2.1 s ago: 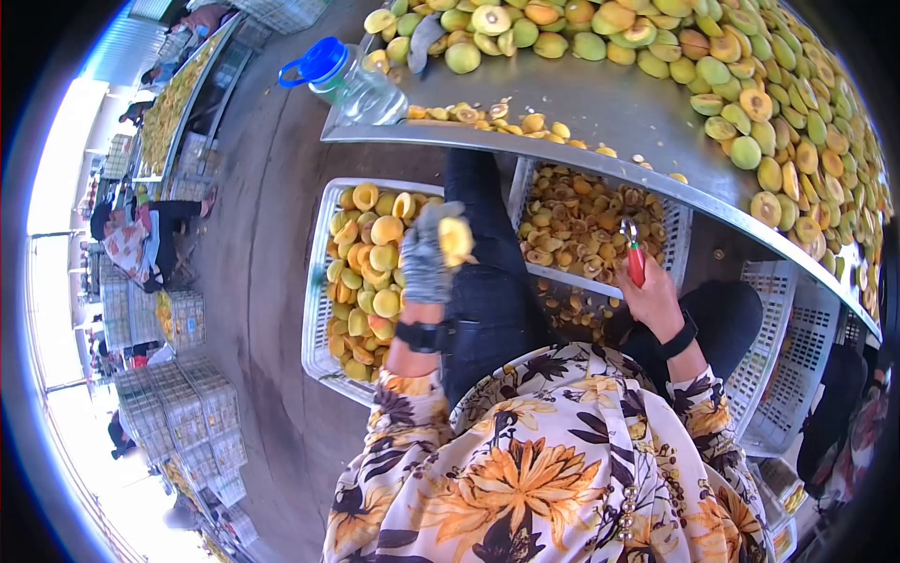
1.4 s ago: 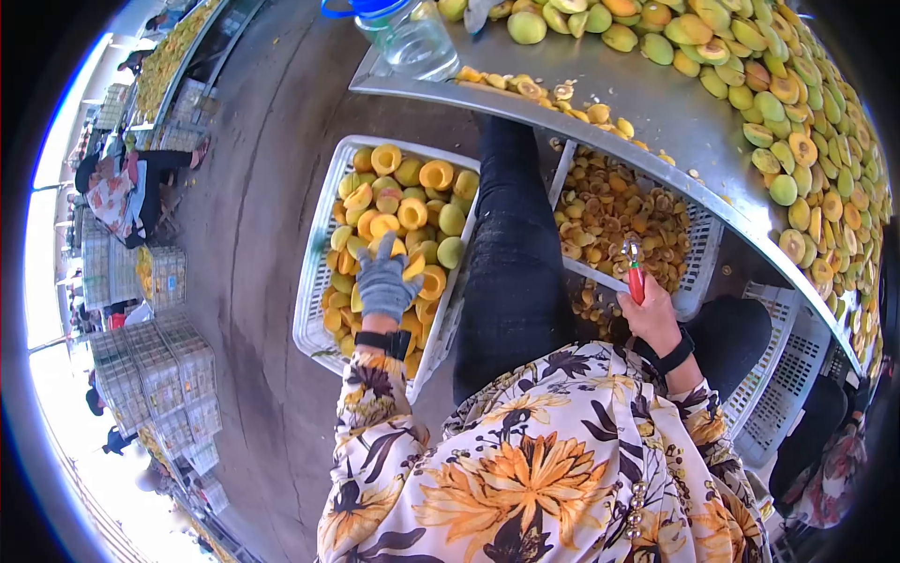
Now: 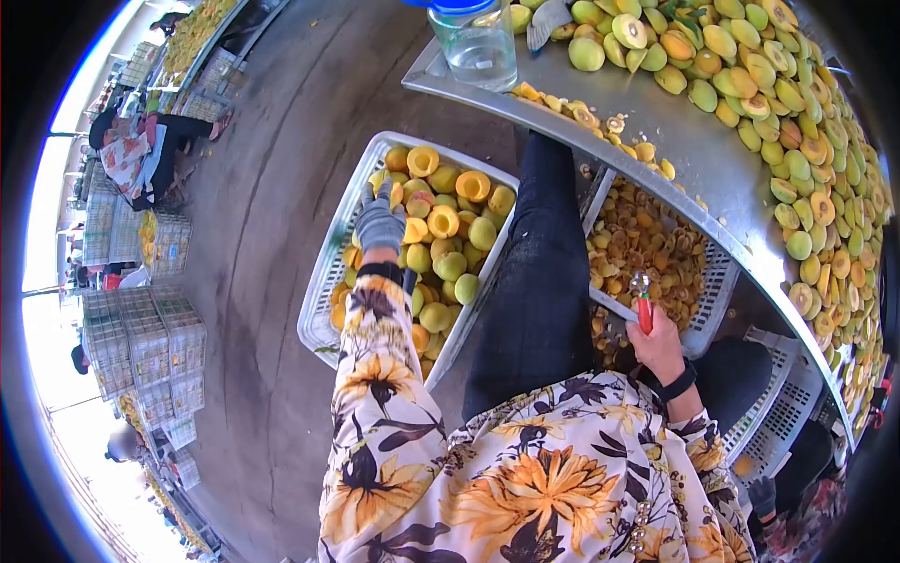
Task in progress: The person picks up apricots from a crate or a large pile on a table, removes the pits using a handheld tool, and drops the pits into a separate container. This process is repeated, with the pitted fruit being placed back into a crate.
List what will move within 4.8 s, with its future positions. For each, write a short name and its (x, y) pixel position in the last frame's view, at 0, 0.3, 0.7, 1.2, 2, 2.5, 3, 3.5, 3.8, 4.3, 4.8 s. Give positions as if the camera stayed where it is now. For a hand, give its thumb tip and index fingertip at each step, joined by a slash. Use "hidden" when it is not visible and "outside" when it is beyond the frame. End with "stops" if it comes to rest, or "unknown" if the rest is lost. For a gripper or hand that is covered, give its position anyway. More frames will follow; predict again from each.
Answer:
red-handled pitting tool: (644, 308) (642, 310) (637, 303) (628, 292) (621, 291) (612, 294) (598, 291) (628, 328) (653, 347) (653, 345) (658, 333)
left hand: (397, 202)/(387, 176) (385, 194)/(370, 185) (372, 151)/(373, 157) (392, 177)/(376, 161) (447, 171)/(429, 149) (351, 200)/(335, 198) (365, 216)/(361, 199) (458, 183)/(451, 152) (480, 212)/(470, 180) (490, 210)/(474, 178) (475, 197)/(457, 165)
right hand: (630, 325)/(640, 319) (630, 324)/(639, 318) (625, 318)/(636, 310) (616, 304)/(630, 298) (609, 305)/(623, 299) (600, 308)/(614, 299) (588, 305)/(600, 290) (623, 340)/(634, 332) (645, 362)/(659, 357) (644, 360)/(657, 352) (648, 346)/(661, 340)

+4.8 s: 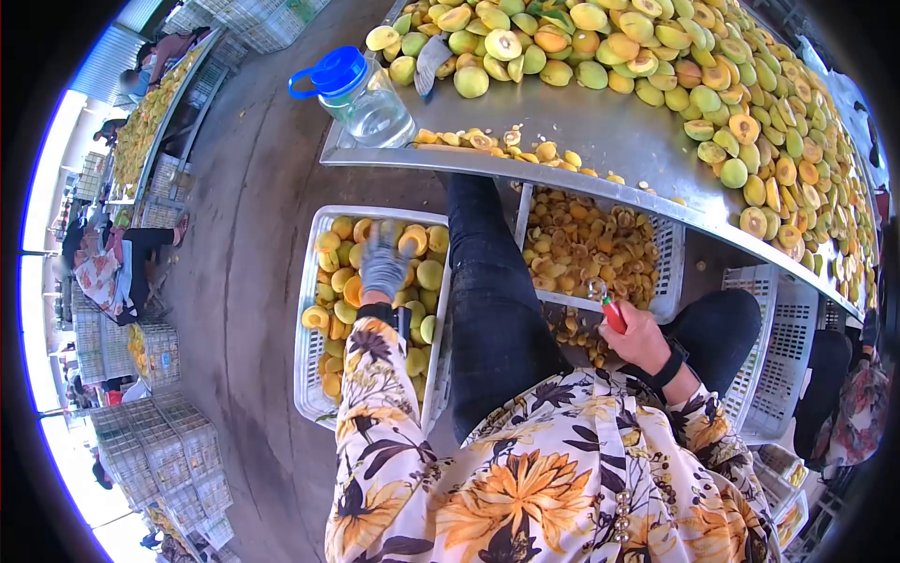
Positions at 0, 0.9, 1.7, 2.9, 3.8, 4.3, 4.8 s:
red-handled pitting tool: (610, 311) (634, 297) (651, 298) (650, 293) hidden hidden (666, 402)
left hand: (411, 244)/(388, 221) (643, 35)/outside (671, 75)/(659, 46) (719, 118)/(699, 91) (782, 190)/(774, 162) (754, 189)/(748, 166) (775, 123)/(775, 146)
right hand: (604, 327)/(617, 317) (628, 313)/(637, 293) (649, 310)/(655, 299) (651, 306)/(653, 298) (628, 447)/(630, 450) (650, 415)/(651, 420) (660, 408)/(663, 406)

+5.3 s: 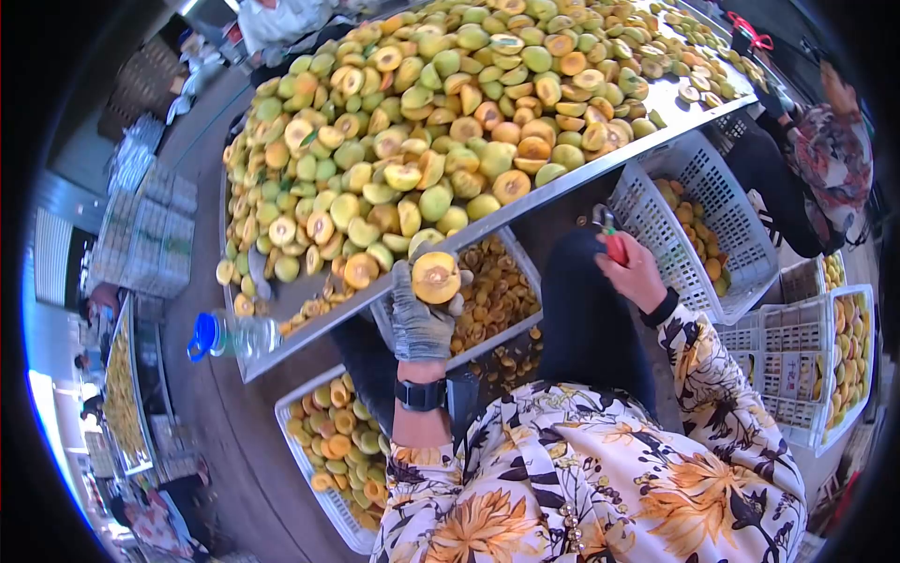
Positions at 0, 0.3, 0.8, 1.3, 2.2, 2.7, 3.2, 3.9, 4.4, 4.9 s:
red-handled pitting tool: (612, 241) (454, 318) (466, 310) (467, 336) (451, 353) (443, 367) (439, 374) (443, 338) (464, 334) (444, 287)
yellow apricot half: (436, 277) (429, 344) (440, 323) (435, 322) (425, 339) (420, 343) (421, 347) hidden hidden hidden
orange-yellow apricot half: (361, 270) (361, 270) (361, 270) (361, 270) (361, 270) (361, 270) (361, 270) (361, 270) (361, 264) (409, 301)
left hand: (396, 264)/(431, 246) (412, 332)/(415, 301) (404, 310)/(409, 293) (384, 312)/(415, 296) (399, 307)/(424, 309) (399, 318)/(411, 317) (407, 321)/(417, 319) (338, 456)/(322, 456) (370, 266)/(345, 262) (412, 302)/(390, 285)
right hand: (603, 258)/(603, 239) (446, 352)/(450, 308) (454, 335)/(467, 298) (472, 360)/(472, 330) (463, 371)/(462, 358) (455, 393)/(453, 388) (453, 407)/(446, 403) (447, 366)/(451, 351) (463, 360)/(464, 345) (438, 311)/(435, 282)

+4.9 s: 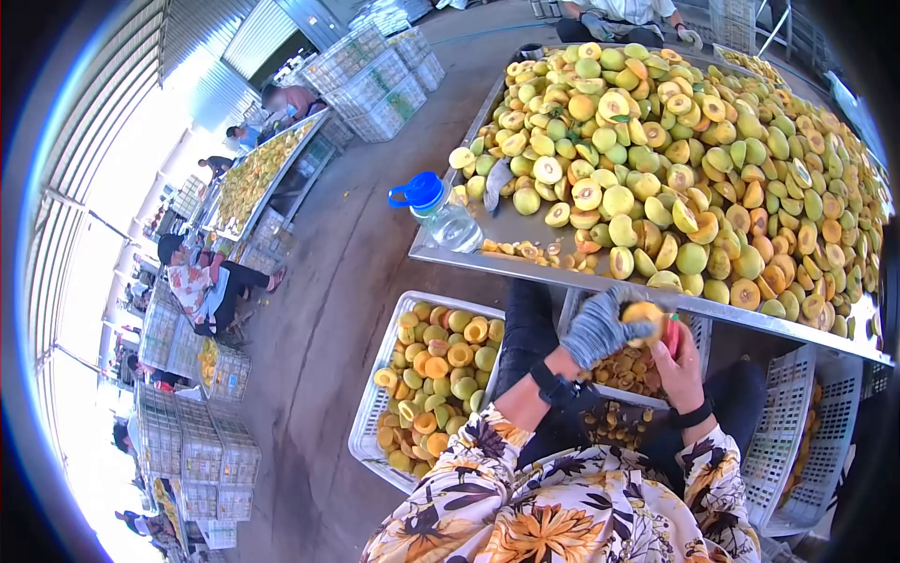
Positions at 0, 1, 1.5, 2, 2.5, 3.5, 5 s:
red-handled pitting tool: (671, 332) (637, 377) (642, 389) (623, 393) (621, 388) stops
orange-yellow apricot half: (643, 321) (627, 351) (645, 361) (627, 367) (624, 360) stops
left hand: (648, 325)/(636, 296) (612, 325)/(623, 326) (640, 336)/(643, 325) (641, 321)/(645, 355) (626, 323)/(631, 336) (622, 327)/(627, 332) (630, 332)/(630, 340)
right hand: (654, 346)/(666, 323) (631, 396)/(644, 382) (629, 407)/(644, 398) (621, 412)/(628, 401) (614, 413)/(616, 404) (608, 417)/(603, 406) (604, 426)/(595, 419)

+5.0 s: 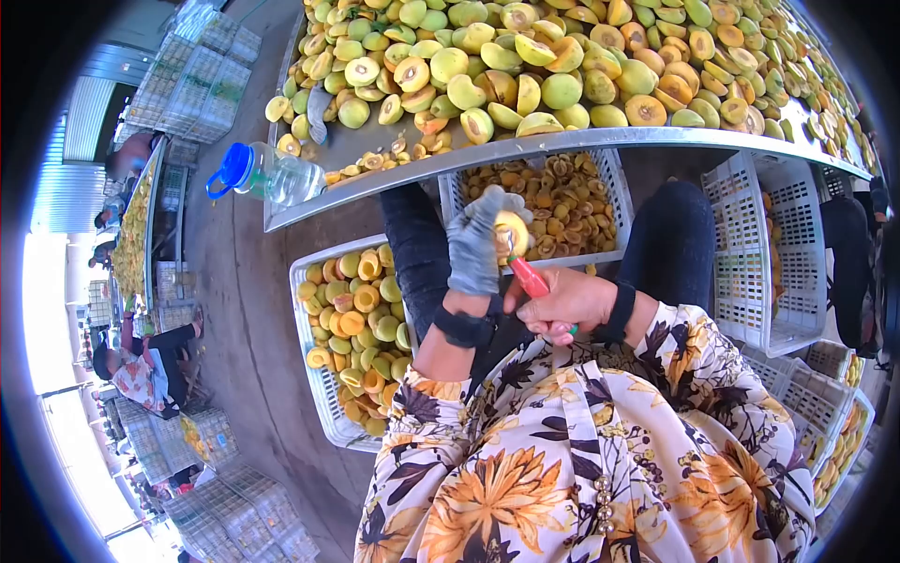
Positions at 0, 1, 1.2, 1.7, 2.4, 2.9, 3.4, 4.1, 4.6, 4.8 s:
red-handled pitting tool: (523, 270) (529, 231) (531, 216) (546, 265) (550, 174) (517, 234) (516, 257) (508, 269) (537, 220) (536, 225)
orange-yellow apricot half: (509, 235) (360, 291) hidden hidden hidden hidden hidden hidden hidden hidden
orange apricot half: (430, 122) (430, 122) (430, 122) (419, 97) (518, 201) (484, 217) (495, 230) (492, 238) (365, 298) hidden
left hand: (506, 199)/(514, 208) (341, 279)/(337, 271) (333, 306)/(318, 305) (450, 128)/(430, 94) (503, 194)/(493, 167) (464, 190)/(475, 186) (477, 187)/(496, 194) (476, 193)/(505, 217) (340, 275)/(352, 272) (335, 293)/(319, 288)
right hand: (526, 321)/(514, 316) (548, 248)/(548, 235) (545, 241)/(551, 229) (552, 283)/(559, 269) (529, 194)/(526, 199) (521, 253)/(532, 235) (527, 279)/(529, 263) (509, 310)/(501, 307) (537, 256)/(530, 250) (556, 240)/(561, 228)

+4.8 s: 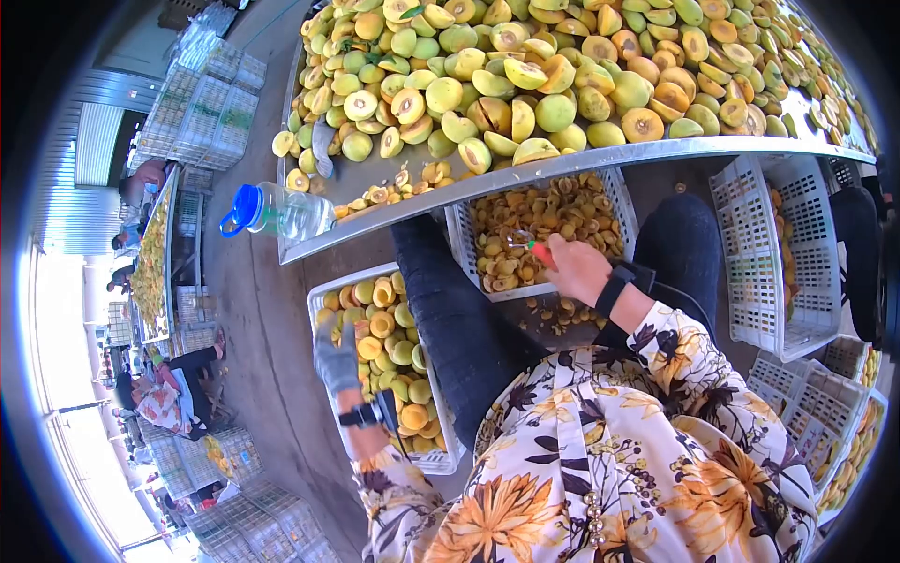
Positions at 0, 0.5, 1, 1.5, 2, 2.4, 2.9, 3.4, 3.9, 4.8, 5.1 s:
red-handled pitting tool: (537, 251) (563, 269) (533, 213) (522, 262) (529, 290) (522, 299) (511, 302) (539, 262) (546, 285) (567, 215) (533, 175)
yellow-green apricot half: (475, 155) (475, 148) (499, 235) (489, 252) (513, 260) (504, 281) (496, 269) hidden hidden hidden hidden
yellow apricot half: hidden hidden (457, 130) (457, 130) (457, 130) (457, 130) (457, 130) (457, 130) (457, 130) (479, 165) (483, 180)
left hand: (349, 323)/(334, 319) (483, 162)/(476, 125) (469, 224)/(486, 224) (456, 224)/(472, 212) (486, 228)/(501, 224) (497, 241)/(515, 252) (485, 236)/(507, 243) (376, 324)/(362, 317) (465, 129)/(436, 122) (484, 160)/(469, 144) (482, 182)/(452, 153)
right hand: (557, 264)/(562, 253) (566, 291)/(577, 272) (511, 248)/(509, 213) (520, 284)/(536, 266) (535, 313)/(541, 295) (530, 323)/(532, 311) (513, 341)/(508, 340) (558, 276)/(562, 260) (554, 304)/(564, 288) (551, 234)/(561, 220) (509, 198)/(516, 187)

